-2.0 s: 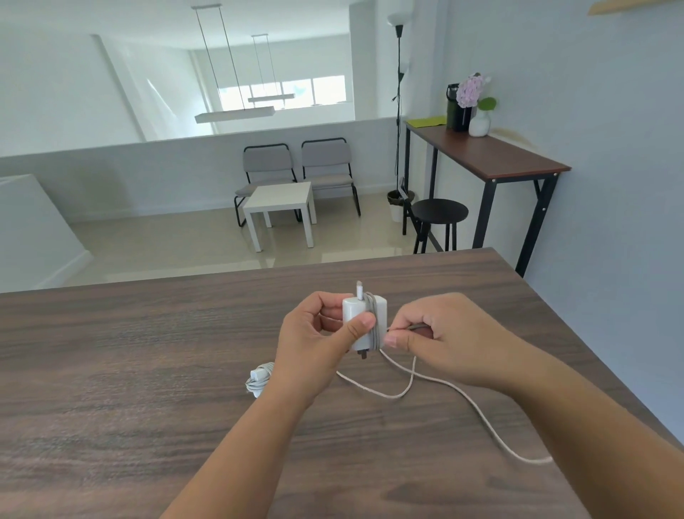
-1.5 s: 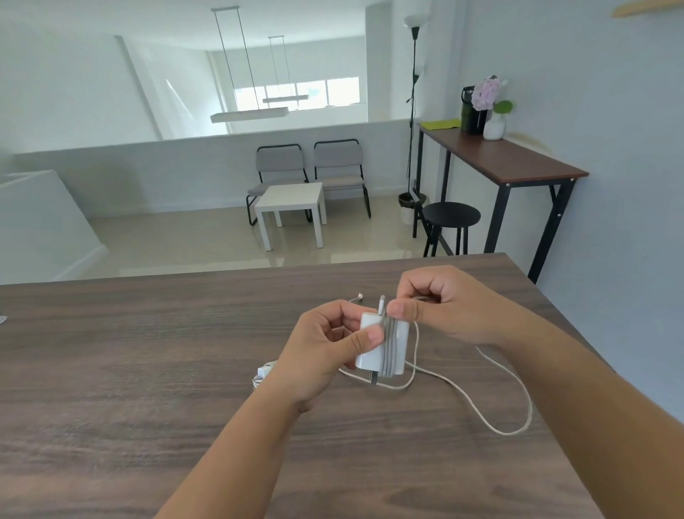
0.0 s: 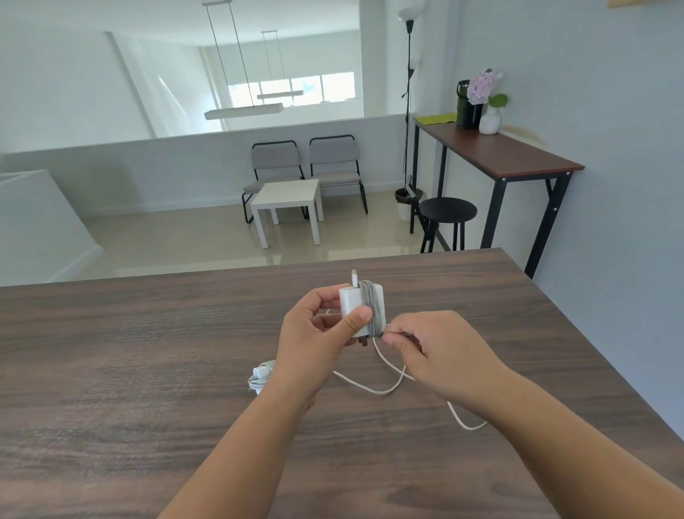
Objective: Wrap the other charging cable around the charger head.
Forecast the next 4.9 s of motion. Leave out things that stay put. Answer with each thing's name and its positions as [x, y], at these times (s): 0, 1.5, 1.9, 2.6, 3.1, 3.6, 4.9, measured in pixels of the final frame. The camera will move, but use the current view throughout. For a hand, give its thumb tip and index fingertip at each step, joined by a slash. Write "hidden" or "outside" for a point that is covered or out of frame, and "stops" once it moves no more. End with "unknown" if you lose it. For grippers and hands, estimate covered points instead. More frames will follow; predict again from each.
white charger head with gray cable: [362, 309] [380, 324] [394, 343] [356, 292] [362, 311] [382, 336] [367, 300]
left hand: [368, 310]/[355, 293] [384, 332]/[371, 297] [392, 353]/[393, 315] [351, 288]/[344, 285] [368, 309]/[350, 297] [383, 338]/[377, 318] [358, 300]/[359, 276]
right hand: [387, 333]/[389, 350] [392, 292]/[395, 297] [395, 290]/[390, 291] [376, 340]/[368, 344] [377, 317]/[381, 324] [377, 291]/[386, 288] [392, 319]/[375, 313]

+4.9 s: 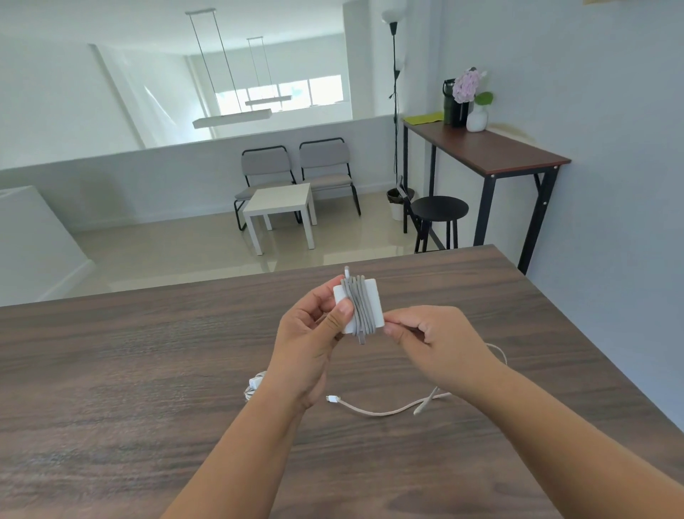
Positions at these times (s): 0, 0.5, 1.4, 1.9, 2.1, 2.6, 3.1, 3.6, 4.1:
white charger head with gray cable: [359, 306] [374, 322] [378, 315] [410, 366] [408, 361] [403, 355] [351, 304] [383, 305] [406, 342]
left hand: [349, 306]/[350, 282] [372, 322]/[362, 290] [361, 310]/[372, 288] [399, 367]/[404, 338] [398, 363]/[401, 335] [395, 361]/[396, 328] [346, 311]/[346, 300] [370, 310]/[378, 296] [392, 348]/[393, 318]
right hand: [386, 324]/[368, 318] [376, 341]/[368, 333] [406, 303]/[387, 302] [407, 288]/[404, 294] [409, 282]/[405, 288] [419, 274]/[415, 277] [410, 322]/[413, 346] [399, 311]/[394, 313] [410, 255]/[407, 262]

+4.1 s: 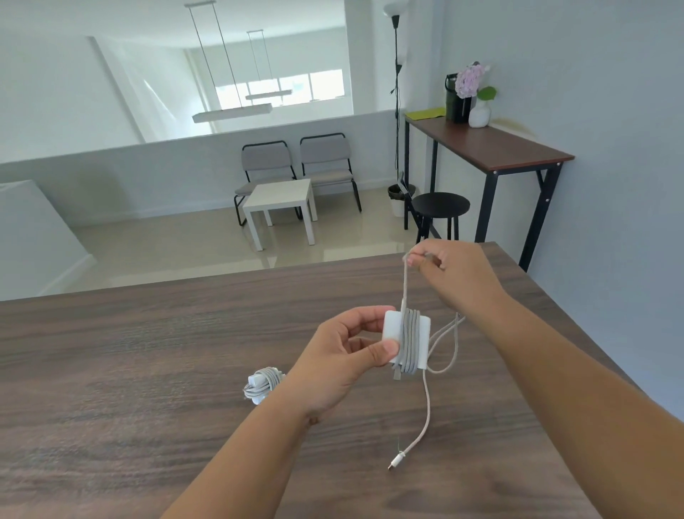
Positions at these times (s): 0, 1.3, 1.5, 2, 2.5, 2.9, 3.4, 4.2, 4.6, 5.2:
white charger head with gray cable: [406, 340] [365, 300] [366, 303] [377, 325] [389, 338] [396, 343] [374, 318] [366, 310] [371, 324] [368, 339]
left hand: [392, 347]/[394, 316] [366, 307]/[350, 279] [368, 310]/[353, 283] [377, 336]/[370, 300] [383, 347]/[382, 309] [386, 346]/[391, 305] [357, 308]/[363, 299] [354, 307]/[352, 292] [353, 313]/[366, 306] [369, 337]/[366, 317]
right hand: [411, 252]/[408, 260] [386, 327]/[389, 339] [388, 313]/[400, 327] [390, 289]/[392, 296] [392, 286]/[391, 289] [390, 292]/[387, 301] [395, 296]/[383, 303] [380, 336]/[377, 347] [383, 345]/[382, 353] [391, 350]/[397, 352]

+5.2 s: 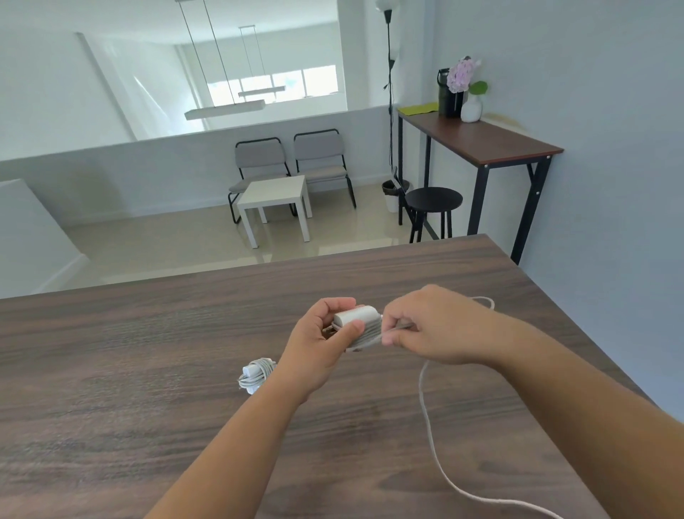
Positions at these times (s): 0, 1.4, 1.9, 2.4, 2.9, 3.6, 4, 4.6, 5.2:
white charger head with gray cable: [359, 326] [355, 307] [352, 302] [356, 313] [357, 312] [363, 313] [373, 335] [358, 294] [344, 285]
left hand: [360, 324]/[357, 306] [340, 300]/[343, 290] [341, 298]/[336, 292] [350, 316]/[349, 297] [356, 324]/[343, 302] [371, 328]/[357, 301] [372, 347]/[364, 314] [342, 290]/[347, 271] [337, 290]/[331, 270]
right hand: [380, 335]/[386, 338] [375, 300]/[354, 303] [363, 322]/[363, 332] [370, 330]/[370, 339] [376, 330]/[378, 342] [383, 321]/[395, 325] [369, 302]/[365, 306] [367, 305]/[360, 309] [376, 304]/[361, 291]

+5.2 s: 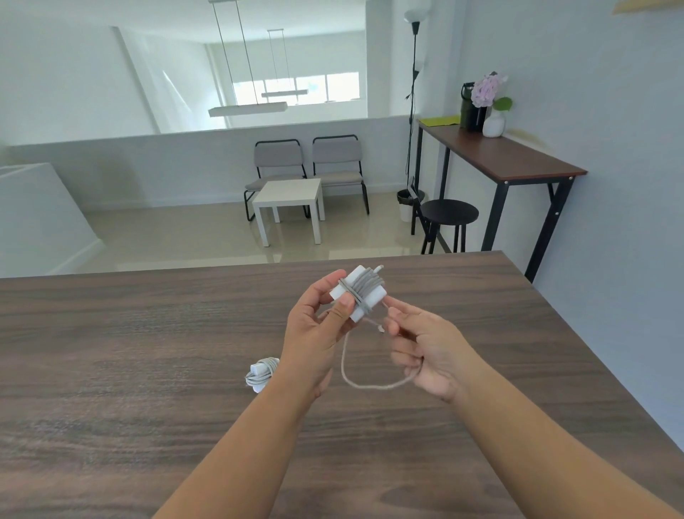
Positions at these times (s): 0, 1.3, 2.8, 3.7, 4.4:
white charger head with gray cable: [359, 292] [382, 341] [375, 324] [377, 312] [369, 310]
left hand: [353, 297]/[348, 276] [374, 343]/[373, 316] [373, 327]/[376, 297] [360, 311]/[354, 297] [366, 320]/[362, 279]
right hand: [390, 314]/[375, 299] [377, 313]/[392, 314] [374, 327]/[387, 335] [398, 301]/[387, 318] [384, 327]/[371, 313]

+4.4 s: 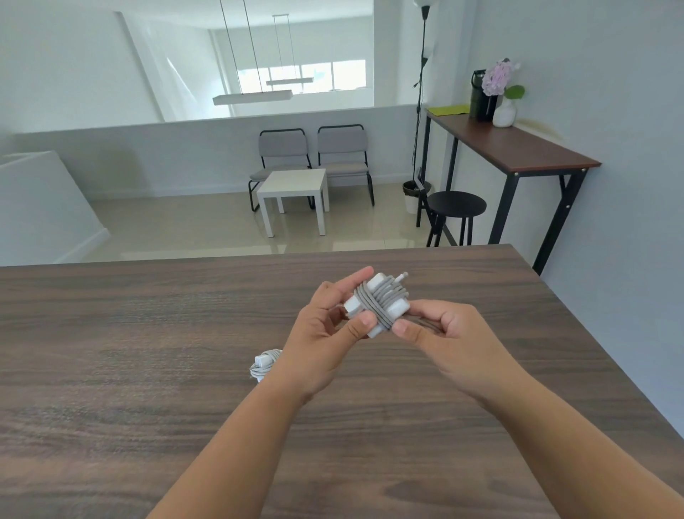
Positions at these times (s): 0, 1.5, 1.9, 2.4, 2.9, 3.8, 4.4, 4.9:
white charger head with gray cable: [377, 304] [362, 332] [363, 324] [359, 310] [354, 309] [353, 311] [358, 310] [360, 317]
left hand: [374, 314]/[370, 272] [389, 350]/[363, 307] [386, 345]/[356, 308] [382, 330]/[353, 294] [355, 306]/[368, 297] [356, 320]/[365, 295] [368, 333]/[361, 286] [365, 340]/[365, 290]
right hand: [392, 321]/[379, 307] [391, 336]/[384, 323] [407, 312]/[404, 310] [423, 286]/[410, 264] [388, 289]/[387, 281] [392, 301]/[380, 292] [396, 309]/[391, 300] [396, 311]/[432, 279]

